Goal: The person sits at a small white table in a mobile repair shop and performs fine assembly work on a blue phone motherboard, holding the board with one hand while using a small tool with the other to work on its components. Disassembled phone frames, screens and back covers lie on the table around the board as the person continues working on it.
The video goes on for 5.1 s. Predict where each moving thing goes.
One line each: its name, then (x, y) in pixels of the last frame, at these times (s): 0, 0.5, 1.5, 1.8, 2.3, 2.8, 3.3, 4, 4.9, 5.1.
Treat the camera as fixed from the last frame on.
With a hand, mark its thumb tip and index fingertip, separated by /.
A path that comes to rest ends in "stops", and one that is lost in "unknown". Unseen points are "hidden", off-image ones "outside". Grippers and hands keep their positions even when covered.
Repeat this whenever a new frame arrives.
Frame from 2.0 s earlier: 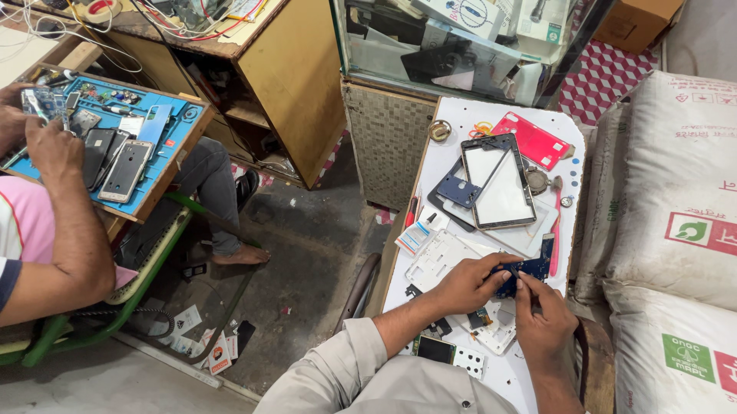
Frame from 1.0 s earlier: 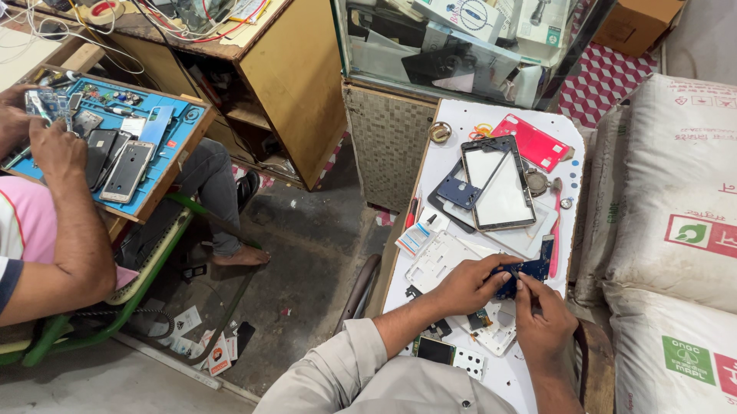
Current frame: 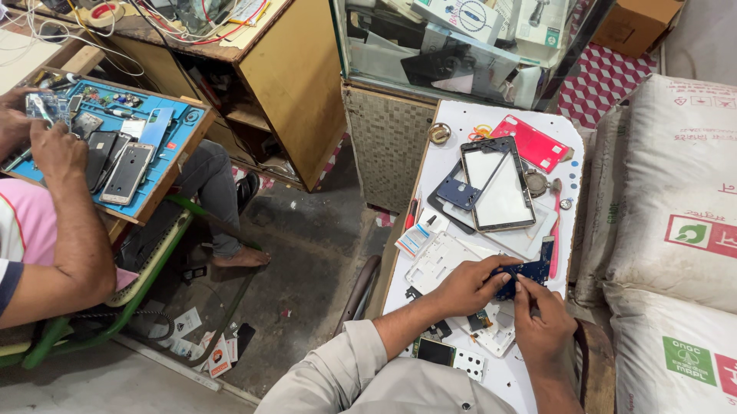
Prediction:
left hand: (507, 278)/(518, 260) (507, 277)/(518, 258) (507, 276)/(518, 258) (508, 276)/(519, 258) (507, 277)/(519, 258) (507, 277)/(519, 258) (508, 278)/(518, 261) (517, 295)/(517, 275) (398, 257)/(399, 244) (407, 241)/(408, 229)
right hand: (518, 286)/(524, 277) (517, 285)/(522, 275) (517, 284)/(523, 274) (517, 284)/(521, 275) (515, 286)/(518, 275) (513, 285)/(519, 273) (552, 284)/(555, 280) stops

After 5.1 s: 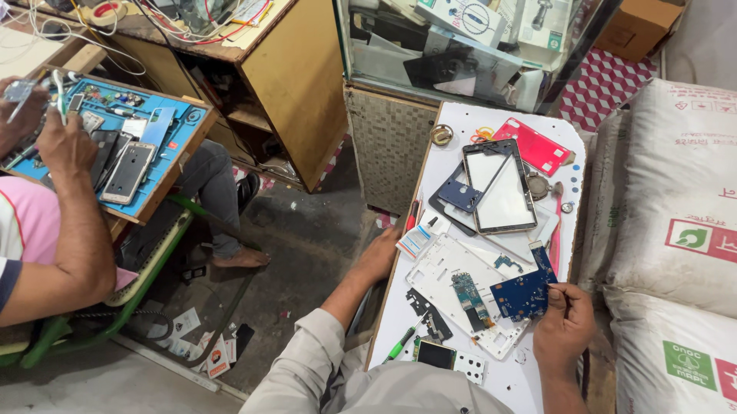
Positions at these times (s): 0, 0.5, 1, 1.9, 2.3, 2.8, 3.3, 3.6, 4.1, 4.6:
left hand: (407, 243)/(408, 230) (421, 233)/(419, 215) (414, 213)/(418, 223) (418, 245)/(409, 240) (422, 240)/(412, 239) (420, 234)/(412, 232) (424, 227)/(417, 227) (426, 246)/(423, 240) (421, 236)/(410, 238) (425, 227)/(420, 224)

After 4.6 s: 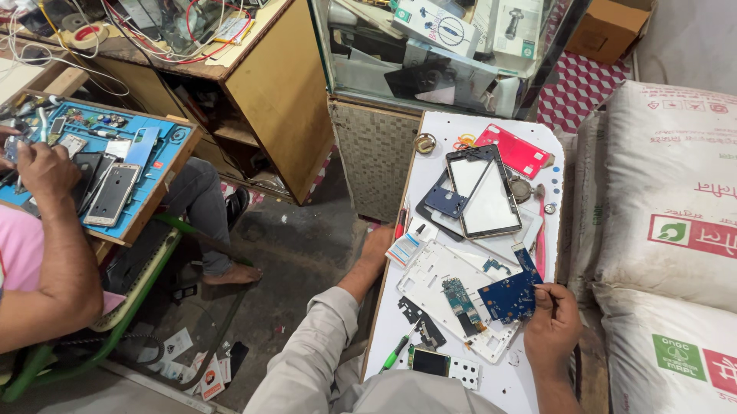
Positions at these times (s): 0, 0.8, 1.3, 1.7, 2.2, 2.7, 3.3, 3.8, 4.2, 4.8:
left hand: (412, 234)/(407, 231) (412, 234)/(408, 234) (411, 242)/(404, 240) (407, 248)/(399, 249) (384, 248)/(378, 248) (511, 313)/(504, 263) (484, 291)/(478, 253) (486, 293)/(489, 263) (486, 292)/(491, 266) (481, 290)/(482, 266)
right hand: (539, 289)/(538, 288) (539, 289)/(538, 288) (539, 290)/(539, 288) (538, 291)/(539, 290) (536, 295)/(535, 294) (549, 314)/(550, 310) (531, 310)/(534, 304) (522, 308)/(526, 298) stops

